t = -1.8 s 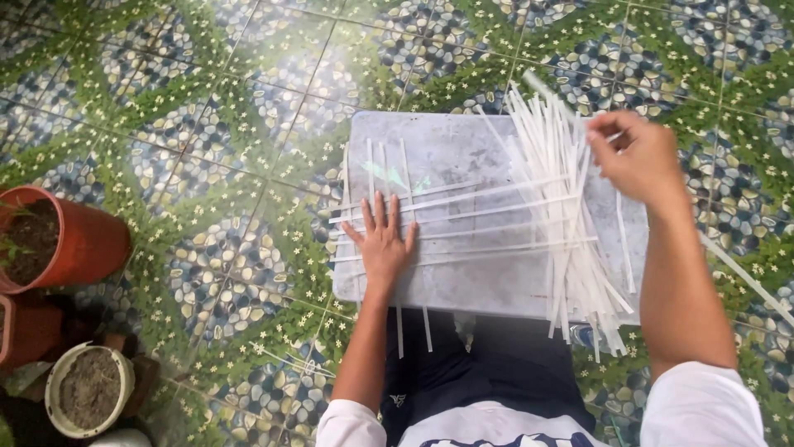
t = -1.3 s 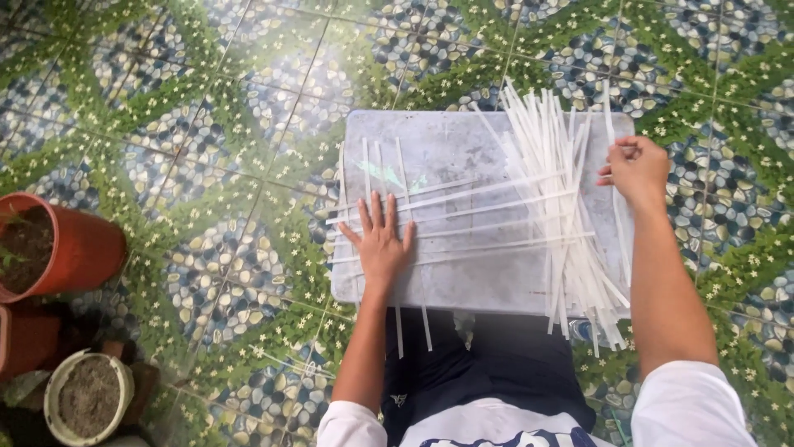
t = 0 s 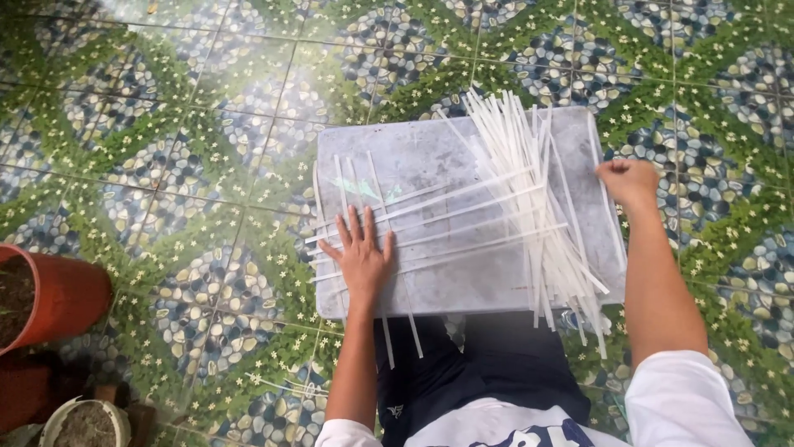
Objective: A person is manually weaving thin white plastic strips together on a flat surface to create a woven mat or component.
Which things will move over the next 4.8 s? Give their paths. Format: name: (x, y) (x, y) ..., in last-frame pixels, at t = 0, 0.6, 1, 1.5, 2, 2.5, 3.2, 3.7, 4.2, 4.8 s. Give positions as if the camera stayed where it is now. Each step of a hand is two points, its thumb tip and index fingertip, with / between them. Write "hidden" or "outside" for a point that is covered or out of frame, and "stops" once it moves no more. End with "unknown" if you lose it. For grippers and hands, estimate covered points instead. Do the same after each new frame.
thin white plastic strip: (605, 189) (559, 143) (490, 182) (472, 188) (456, 183) (455, 182) (436, 176) (420, 177) (411, 187) (391, 195)
right hand: (597, 167)/(599, 175) (563, 121)/(564, 113) (452, 180)/(445, 180) (433, 188)/(429, 187) (418, 184)/(419, 185) (408, 188)/(411, 186) (394, 177)/(395, 176) (379, 184)/(377, 185) (368, 191)/(366, 191) (366, 189)/(363, 184)

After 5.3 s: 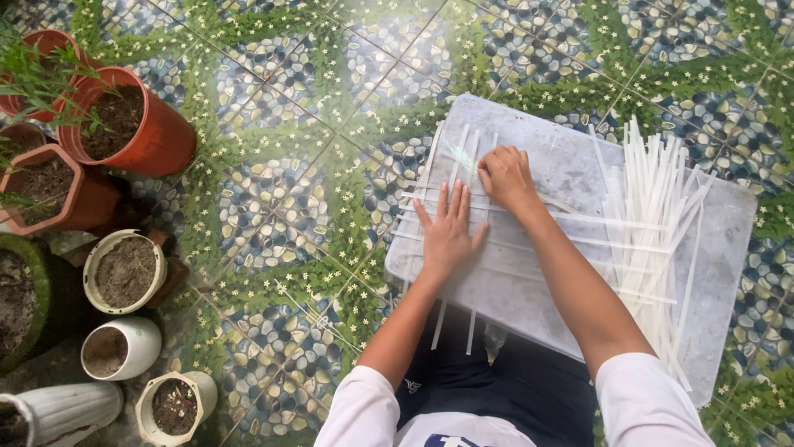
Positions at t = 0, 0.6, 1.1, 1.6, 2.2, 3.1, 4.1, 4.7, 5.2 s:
thin white plastic strip: (496, 187) (515, 196) (516, 196) (517, 197) (514, 195) (505, 194) (512, 194) stops
woven lattice of white strips: (469, 230) (484, 248) stops
left hand: (489, 226)/(467, 189) (506, 246)/(483, 207) (505, 246)/(483, 208) (507, 247)/(485, 208) (507, 247)/(484, 208) (506, 246)/(484, 208) (508, 246)/(485, 207) stops
right hand: (481, 171)/(484, 168) (503, 188)/(505, 185) (493, 188)/(495, 184) (502, 188)/(506, 187) (498, 191)/(500, 188) (496, 193)/(499, 189) (563, 181)/(549, 174) (642, 181)/(622, 171) (667, 208)/(653, 194)

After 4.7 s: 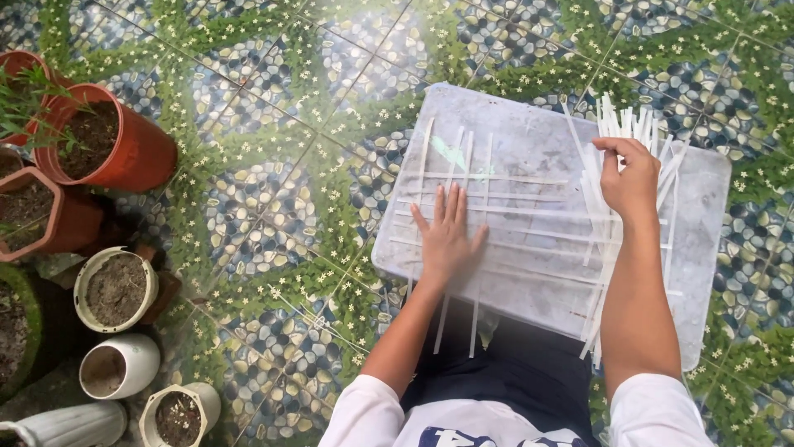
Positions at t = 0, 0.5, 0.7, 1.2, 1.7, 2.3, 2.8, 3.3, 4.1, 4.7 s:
long white plastic strip: hidden hidden hidden hidden hidden hidden hidden (668, 236) (680, 253) (696, 260)
left hand: (488, 222)/(464, 187) (489, 223)/(464, 187) (491, 224)/(465, 187) (493, 225)/(468, 187) (491, 226)/(468, 188) (490, 226)/(467, 189) (489, 227)/(465, 190) (491, 228)/(466, 189) (473, 226)/(449, 190) (472, 225)/(448, 188)
right hand: (613, 153)/(593, 145) (641, 178)/(627, 165) (719, 210)/(725, 196) (660, 227)/(671, 222) (581, 262)/(591, 264) (590, 253)/(592, 255) (597, 250)/(604, 251) (636, 251)/(666, 252) (670, 260)/(680, 252) (702, 258)/(699, 248)

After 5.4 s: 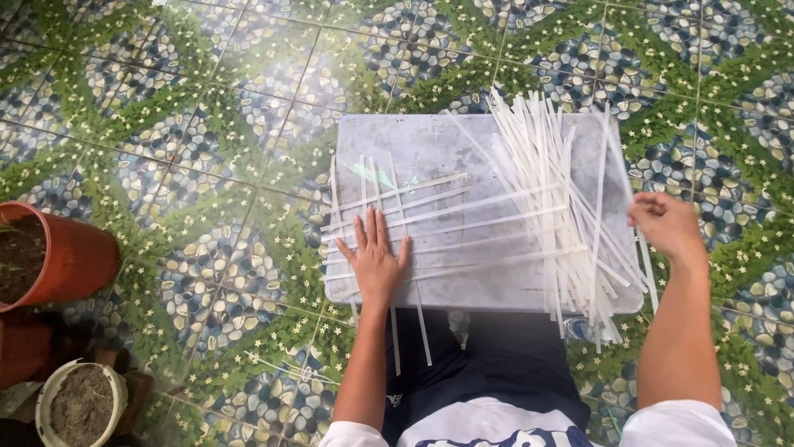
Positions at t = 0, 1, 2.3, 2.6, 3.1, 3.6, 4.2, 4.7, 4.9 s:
long white plastic strip: (633, 211) (646, 132) (394, 200) (411, 172) (486, 145) (496, 172) (458, 193) (543, 176) (543, 181)
left hand: (409, 237)/(378, 209) (407, 236)/(375, 208) (392, 225)/(361, 203) stops
right hand: (632, 212)/(631, 200) (638, 120)/(638, 118) (386, 207)/(385, 199) (398, 171)/(398, 168) (481, 143)/(480, 150) (480, 178)/(483, 178) (422, 195)/(422, 189) (502, 169)/(505, 185) (499, 174)/(492, 178)

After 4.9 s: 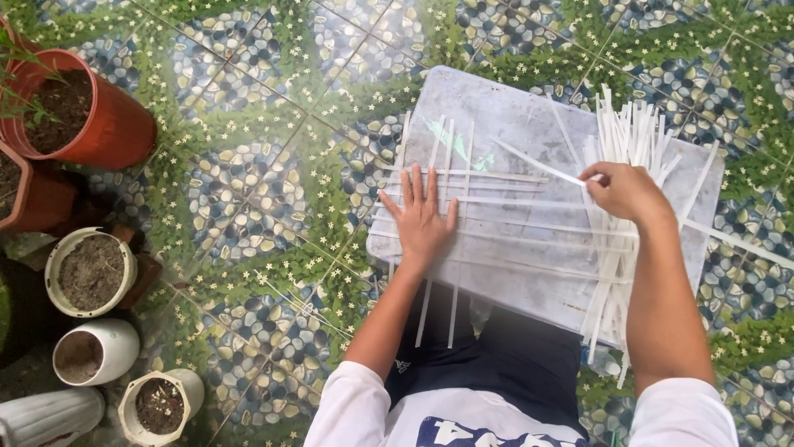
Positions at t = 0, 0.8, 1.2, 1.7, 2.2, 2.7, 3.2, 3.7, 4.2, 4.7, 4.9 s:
long white plastic strip: (639, 205) (584, 193) (582, 186) (584, 188) (575, 182) (571, 179) (569, 175) (566, 174) (563, 172) (566, 190) (567, 189)
woven lattice of white strips: (444, 225) (444, 225) (444, 225) (444, 225) (444, 225) (444, 225) (444, 225) (444, 225) (443, 223) (456, 236) (456, 236)
left hand: (457, 198)/(432, 165) (457, 200)/(433, 166) (456, 200)/(432, 167) (456, 200)/(432, 168) (457, 200)/(433, 168) (457, 201)/(432, 168) (454, 201)/(430, 168) (453, 197)/(428, 164) (455, 200)/(431, 167) (471, 215)/(443, 182) (470, 215)/(443, 183)
right hand: (593, 182)/(580, 184) (496, 162)/(499, 158) (508, 159)/(510, 159) (500, 158)/(500, 159) (474, 160)/(478, 156) (432, 157)/(435, 111) (443, 140)/(434, 117) (447, 136)/(446, 114) (452, 146)/(452, 139) (459, 161)/(459, 153) (461, 164)/(459, 155)

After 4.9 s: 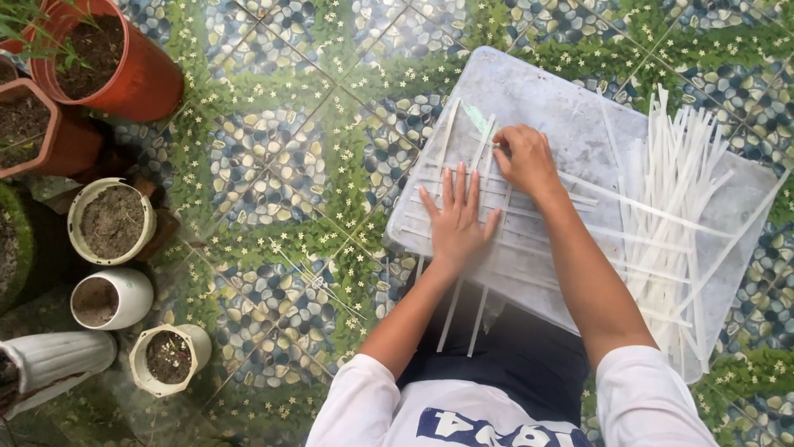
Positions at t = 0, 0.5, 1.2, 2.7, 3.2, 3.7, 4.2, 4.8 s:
long white plastic strip: (608, 192) (608, 184) (590, 163) (576, 175) (574, 181) (573, 177) (576, 168) (575, 168)
woven lattice of white strips: (483, 228) (480, 229) (480, 229) (480, 229) (480, 229) (481, 226) (484, 210) (484, 208)
left hand: (502, 210)/(477, 172) (500, 212)/(475, 173) (497, 213)/(475, 174) (498, 214)/(475, 179) (498, 217)/(477, 178) (495, 213)/(479, 170) (506, 192)/(491, 152) (505, 191)/(490, 151)
right hand: (496, 154)/(496, 144) (473, 143)/(476, 138) (456, 148)/(460, 144) (439, 148)/(442, 147) (436, 149)/(440, 148) (479, 159)/(474, 151) (512, 164)/(507, 155) (510, 160)/(509, 144)

